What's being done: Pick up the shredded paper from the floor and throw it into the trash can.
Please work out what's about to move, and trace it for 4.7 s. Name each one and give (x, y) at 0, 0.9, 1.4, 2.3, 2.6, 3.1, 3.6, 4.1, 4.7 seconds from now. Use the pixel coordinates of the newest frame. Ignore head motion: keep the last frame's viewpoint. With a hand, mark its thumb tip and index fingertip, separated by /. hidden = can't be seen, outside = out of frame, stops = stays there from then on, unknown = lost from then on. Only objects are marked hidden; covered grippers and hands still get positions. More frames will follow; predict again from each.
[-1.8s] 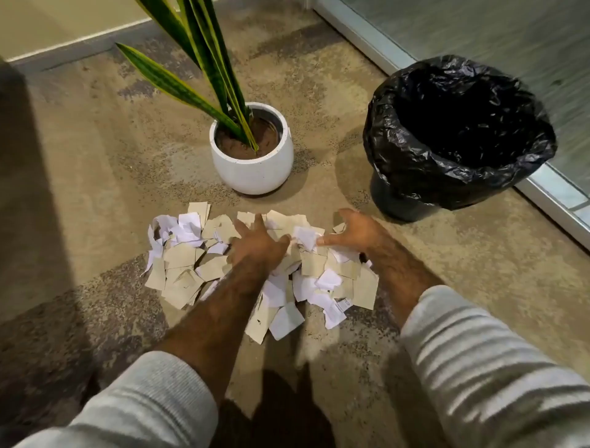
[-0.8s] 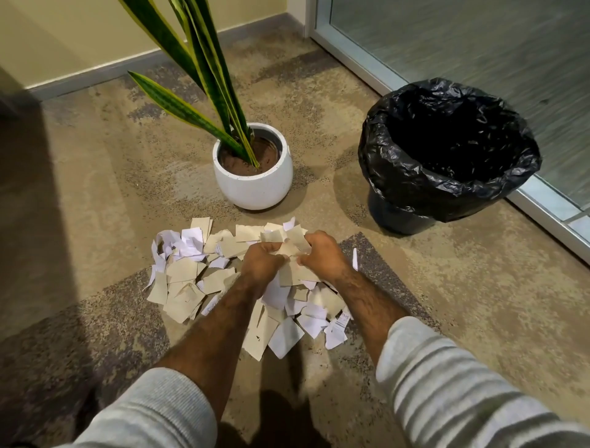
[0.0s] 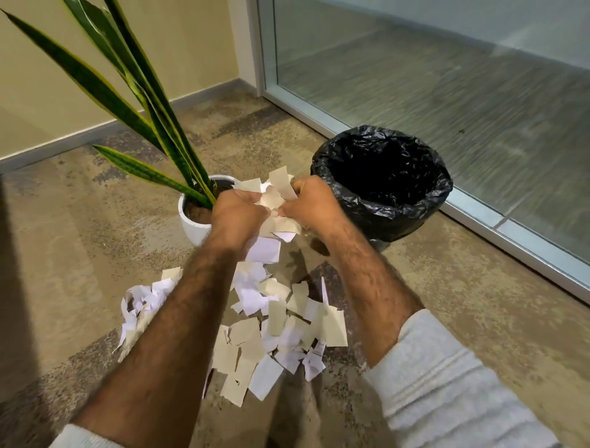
bunch of torn paper scraps: (274, 208) (386, 165) (377, 200) hidden hidden hidden hidden hidden hidden
bunch of torn paper scraps: hidden hidden hidden (278, 327) (271, 322) (258, 327) (261, 318) (255, 318) (261, 291)
left hand: (268, 213)/(263, 200) (373, 171)/(374, 166) (367, 157)/(381, 141) (271, 347)/(240, 330) (274, 355)/(242, 337) (250, 363)/(219, 355) (237, 325)/(207, 325) (246, 326)/(242, 316) (246, 295)/(243, 284)
right hand: (281, 214)/(280, 204) (386, 172)/(391, 164) (377, 159)/(378, 152) (330, 334)/(347, 326) (293, 329)/(302, 317) (288, 350)/(304, 333) (278, 342)/(291, 297) (258, 343)/(259, 305) (269, 292)/(267, 285)

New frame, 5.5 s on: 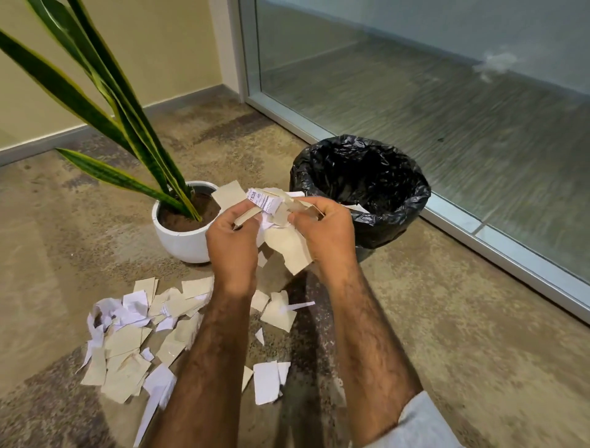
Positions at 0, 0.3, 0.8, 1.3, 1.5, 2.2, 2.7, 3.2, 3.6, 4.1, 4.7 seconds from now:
bunch of torn paper scraps: (275, 220) (332, 167) (377, 172) (356, 201) stops
left hand: (259, 214)/(256, 199) (316, 165)/(318, 150) (358, 176)/(370, 172) (353, 165)/(361, 160) (340, 159)/(354, 145) (238, 268)/(239, 252) (284, 391)/(263, 347) (236, 339)/(228, 314) (246, 373)/(216, 350) (225, 355)/(210, 329) (115, 320)/(92, 322)
right hand: (293, 214)/(293, 200) (346, 171)/(351, 158) (385, 162)/(393, 156) (381, 171)/(379, 168) (384, 168)/(376, 163) (258, 250)/(249, 246) (273, 326)/(288, 299) (282, 316)/(287, 318) (251, 343)/(254, 339) (259, 328)/(266, 315) (253, 317)/(251, 313)

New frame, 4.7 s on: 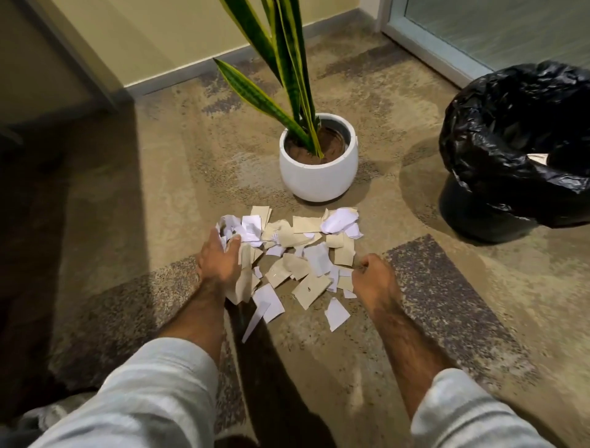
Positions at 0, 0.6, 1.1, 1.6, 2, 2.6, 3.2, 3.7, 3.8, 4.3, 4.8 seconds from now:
bunch of torn paper scraps: (247, 259) (303, 267) (307, 265) (311, 267) (321, 250) (355, 208) (499, 91) (545, 121) (543, 130) (515, 153) (515, 153)
left hand: (237, 236)/(218, 232) (277, 270)/(256, 268) (289, 263)/(265, 259) (308, 271)/(312, 265) (312, 254)/(317, 245) (354, 208)/(358, 199) (499, 94)/(499, 82) (547, 96)/(546, 91) (548, 97)/(564, 82) (541, 75)/(555, 59) (289, 184)/(293, 189)
right hand: (359, 269)/(358, 265) (366, 259)/(372, 250) (323, 274)/(352, 247) (316, 282)/(314, 259) (332, 261)/(329, 243) (385, 213)/(378, 192) (560, 97)/(553, 76) outside outside (555, 101)/(569, 73) (371, 153)/(370, 138)

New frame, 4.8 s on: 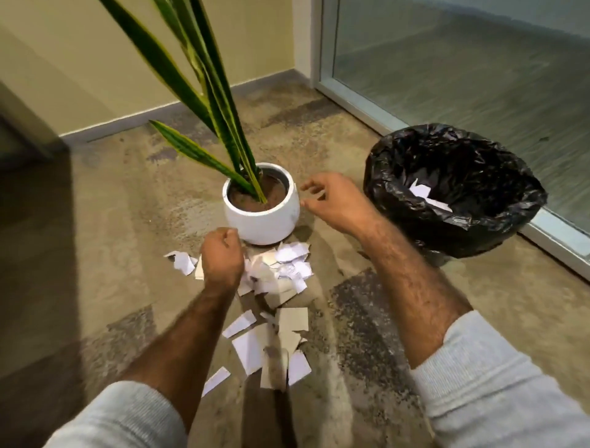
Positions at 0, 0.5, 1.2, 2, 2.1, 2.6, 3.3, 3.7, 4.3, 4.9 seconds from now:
bunch of torn paper scraps: (275, 268) (264, 273) (267, 281) (275, 290) (274, 292) (278, 265) (330, 189) (456, 145) (435, 199) (435, 199)
left hand: (231, 233)/(236, 237) (207, 259)/(197, 252) (268, 282)/(250, 260) (276, 304)/(267, 272) (272, 303)/(269, 274) (278, 276)/(286, 251) (327, 199)/(338, 162) (443, 166)/(470, 135) (457, 157)/(461, 140) (270, 243)/(264, 229)
right hand: (302, 203)/(301, 189) (302, 279)/(301, 267) (281, 296)/(269, 268) (278, 306)/(271, 281) (279, 306)/(270, 285) (276, 283)/(274, 270) (334, 206)/(335, 192) (451, 170)/(460, 156) (467, 168)/(479, 154) (300, 220)/(302, 217)

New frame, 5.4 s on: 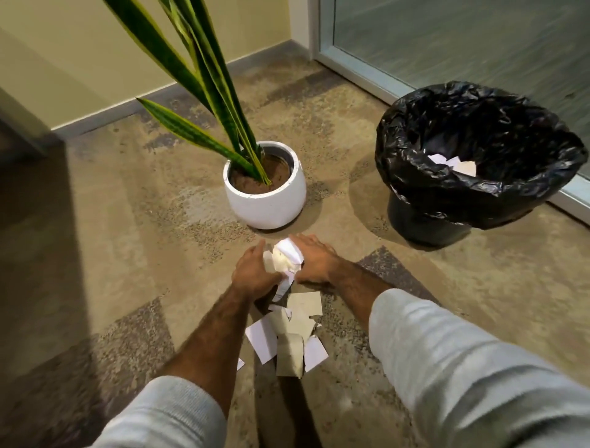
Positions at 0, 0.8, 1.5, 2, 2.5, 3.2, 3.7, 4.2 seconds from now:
bunch of torn paper scraps: (288, 309) (287, 317) (282, 320) (281, 319) (283, 313) (288, 257) (325, 166) (484, 54)
left hand: (285, 276)/(260, 240) (254, 351)/(219, 352) (246, 348)/(243, 341) (279, 328)/(265, 309) (279, 323)/(281, 309) (286, 260)/(285, 245) (335, 165)/(332, 144) (461, 75)/(472, 60)
right hand: (295, 278)/(293, 235) (298, 335)/(289, 285) (297, 330)/(299, 286) (282, 341)/(279, 293) (287, 324)/(277, 300) (289, 261)/(281, 236) (336, 170)/(323, 138) (474, 80)/(469, 70)

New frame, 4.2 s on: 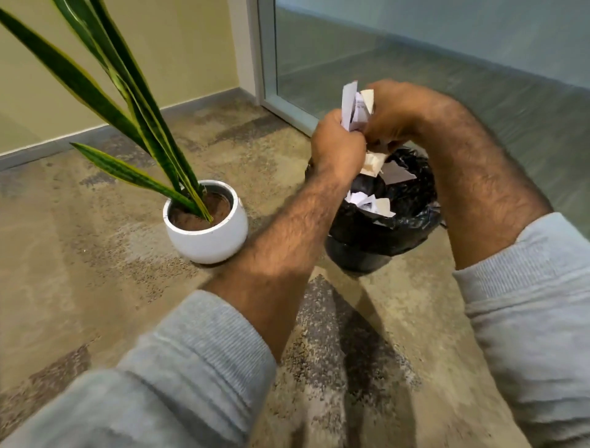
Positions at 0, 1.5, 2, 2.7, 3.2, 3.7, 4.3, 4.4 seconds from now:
bunch of torn paper scraps: (363, 125) (364, 204) (364, 204) (364, 204) (364, 204) (364, 204) hidden hidden
bunch of torn paper scraps: (238, 367) (238, 367) (238, 363) (240, 379) (240, 383) (235, 338) (337, 185) (367, 177)
left hand: (354, 137)/(361, 126) (212, 303)/(210, 289) (236, 357)/(224, 335) (223, 385)/(220, 368) (237, 392)/(234, 361) (222, 334)/(225, 326) (325, 178)/(332, 168) (355, 171)/(362, 162)
right hand: (364, 141)/(360, 133) (240, 276)/(234, 263) (243, 326)/(242, 320) (256, 374)/(254, 354) (245, 383)/(237, 370) (241, 335)/(237, 326) (352, 188)/(349, 173) (381, 182)/(380, 166)

